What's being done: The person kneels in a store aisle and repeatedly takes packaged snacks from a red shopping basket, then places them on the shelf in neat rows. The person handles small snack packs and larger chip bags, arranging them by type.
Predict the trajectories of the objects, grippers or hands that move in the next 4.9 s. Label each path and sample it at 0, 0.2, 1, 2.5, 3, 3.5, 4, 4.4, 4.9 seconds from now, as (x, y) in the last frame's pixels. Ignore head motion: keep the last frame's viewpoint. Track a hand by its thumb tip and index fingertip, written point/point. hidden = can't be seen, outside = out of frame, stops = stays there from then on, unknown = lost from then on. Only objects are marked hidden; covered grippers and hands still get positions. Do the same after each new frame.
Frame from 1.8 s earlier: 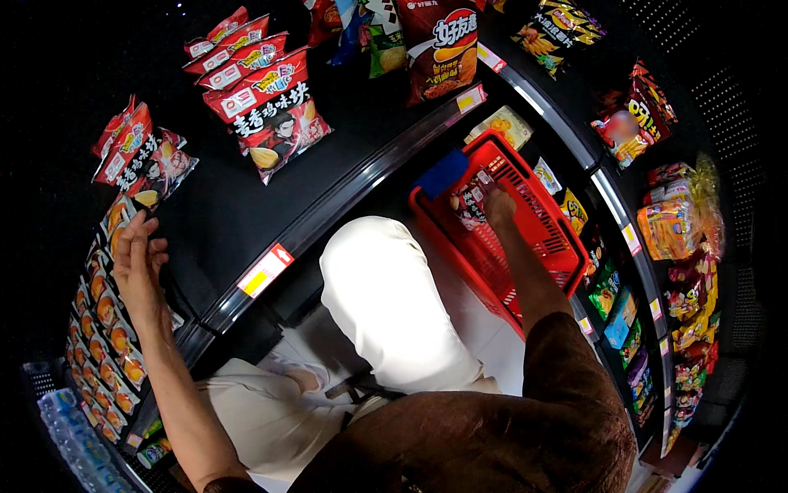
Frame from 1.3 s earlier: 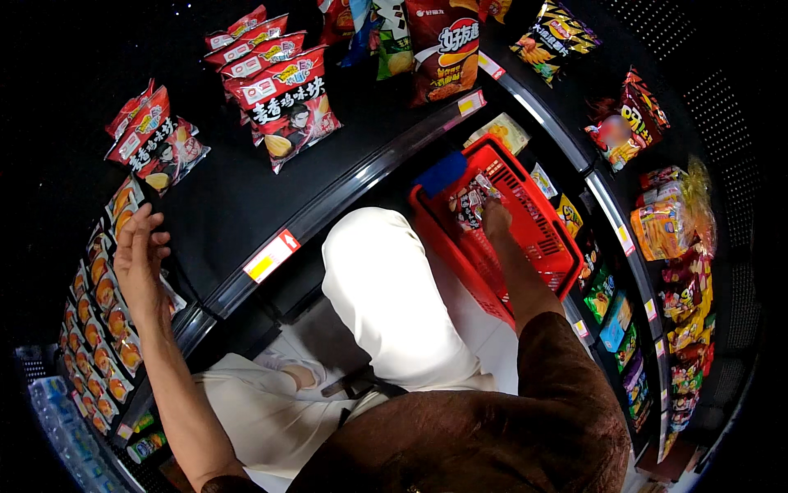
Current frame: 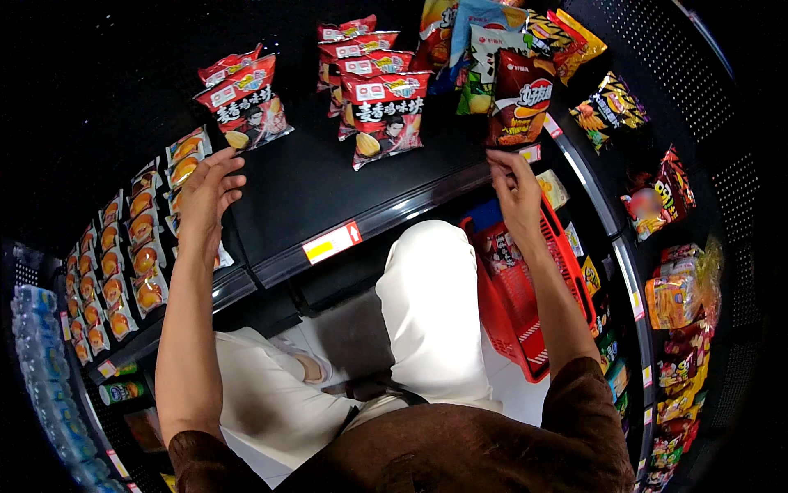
red and black snack bag: (387, 118) (387, 118) (487, 138) (501, 249) stops
red and black snack bag: (372, 67) (372, 67) (372, 67) (372, 67) (372, 67) (386, 93) (546, 216) (512, 255) (494, 260)
left hand: (227, 159)/(232, 151) (224, 155)/(231, 147) (211, 156)/(221, 145) (230, 164)/(236, 159) (225, 158)/(234, 149) (223, 160)/(233, 151) (219, 163)/(225, 154) (222, 166)/(229, 159) (227, 165)/(233, 158)
right hand: (497, 168)/(492, 155) (433, 115)/(419, 88) (539, 115)/(540, 106) (518, 227)/(517, 217) (410, 75)/(396, 51) (407, 57)/(408, 51) (581, 216)/(582, 210) (524, 261)/(526, 257) (500, 260)/(501, 255)

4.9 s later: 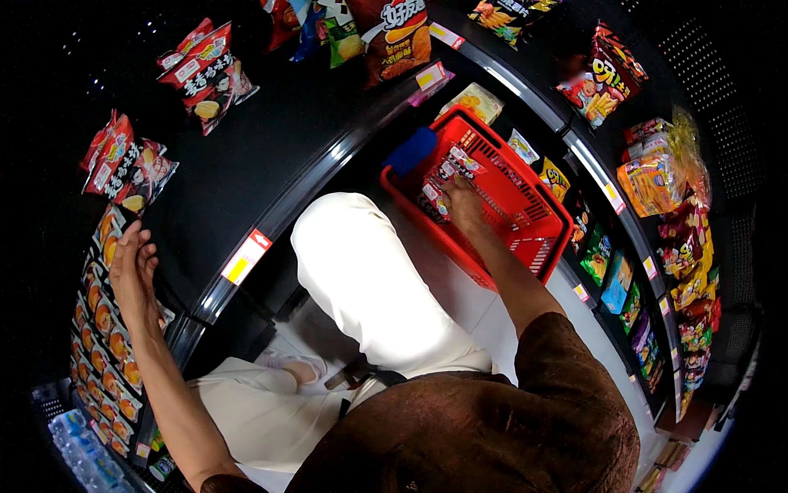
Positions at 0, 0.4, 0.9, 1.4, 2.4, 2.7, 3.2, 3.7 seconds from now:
red and black snack bag: (135, 171) (135, 171) (135, 171) (133, 179) (531, 188) (508, 209) (492, 205) (490, 211)
left hand: (131, 234)/(136, 222) (121, 234)/(128, 223) (125, 227)/(132, 214) (124, 229)/(131, 216) (128, 225)/(131, 214) (130, 227)/(133, 216) (139, 223)/(139, 213) (139, 208)/(143, 197)
right hand: (446, 194)/(446, 189) (430, 156)/(424, 146) (149, 152)/(129, 138) (122, 147)/(117, 145) (559, 174)/(559, 174) (523, 200)/(525, 196) (511, 197)/(510, 192) (436, 114)/(428, 100)

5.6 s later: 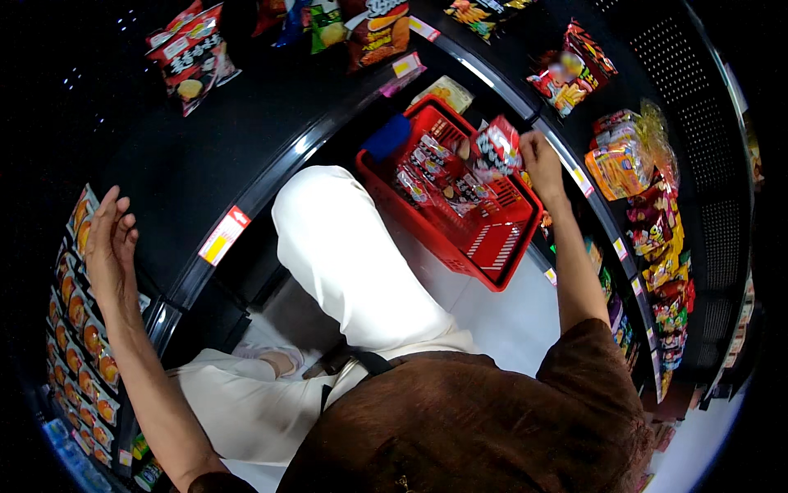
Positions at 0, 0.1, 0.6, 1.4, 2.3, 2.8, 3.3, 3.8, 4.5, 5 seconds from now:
red and black snack bag: (495, 149) (482, 185) (457, 199) (455, 197) (455, 197) (455, 197) hidden hidden hidden hidden
red and black snack bag: (195, 60) (195, 60) (195, 60) (195, 60) (188, 68) (437, 90) (464, 211) (451, 213) (419, 195) hidden
red and black snack bag: (174, 25) (174, 25) (174, 25) (174, 25) (174, 25) (174, 25) (174, 25) (174, 25) (174, 25) (181, 56)
left hand: (110, 204)/(115, 191) (115, 203)/(120, 190) (126, 198)/(130, 187) (127, 188)/(134, 178) (122, 192)/(134, 180) (116, 203)/(124, 188) (127, 197)/(131, 187) (129, 201)/(134, 191) stops
right hand: (525, 141)/(524, 143) (512, 172)/(512, 173) (474, 186)/(474, 192) (411, 99)/(406, 89) (204, 28)/(200, 22) (489, 68)/(487, 62) (489, 206)/(487, 201) (462, 200)/(462, 200) (241, 46)/(226, 28) (193, 25)/(178, 18)

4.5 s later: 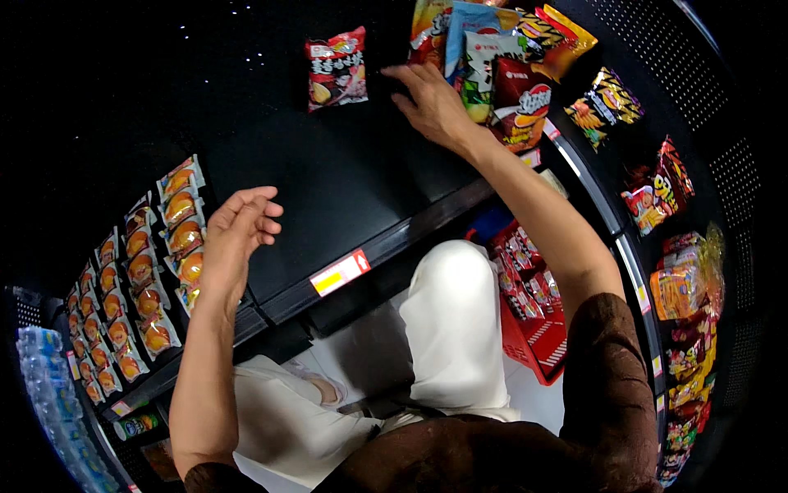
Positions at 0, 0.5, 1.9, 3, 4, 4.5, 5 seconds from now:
red and black snack bag: (336, 70) (335, 77) (528, 319) hidden hidden hidden hidden
blue cloth: (490, 223) (490, 223) (490, 223) (488, 219) (497, 180) (521, 167) (453, 211)
left hand: (261, 198)/(272, 192) (258, 200)/(270, 196) (254, 198)/(259, 190) (262, 206)/(269, 203) (297, 298)/(332, 278) unknown
right hand: (401, 96)/(391, 72) (350, 49)/(336, 35) (542, 315)/(543, 314) (488, 214)/(489, 222) (506, 171)/(505, 169) (525, 156)/(527, 156) (446, 194)/(462, 176)

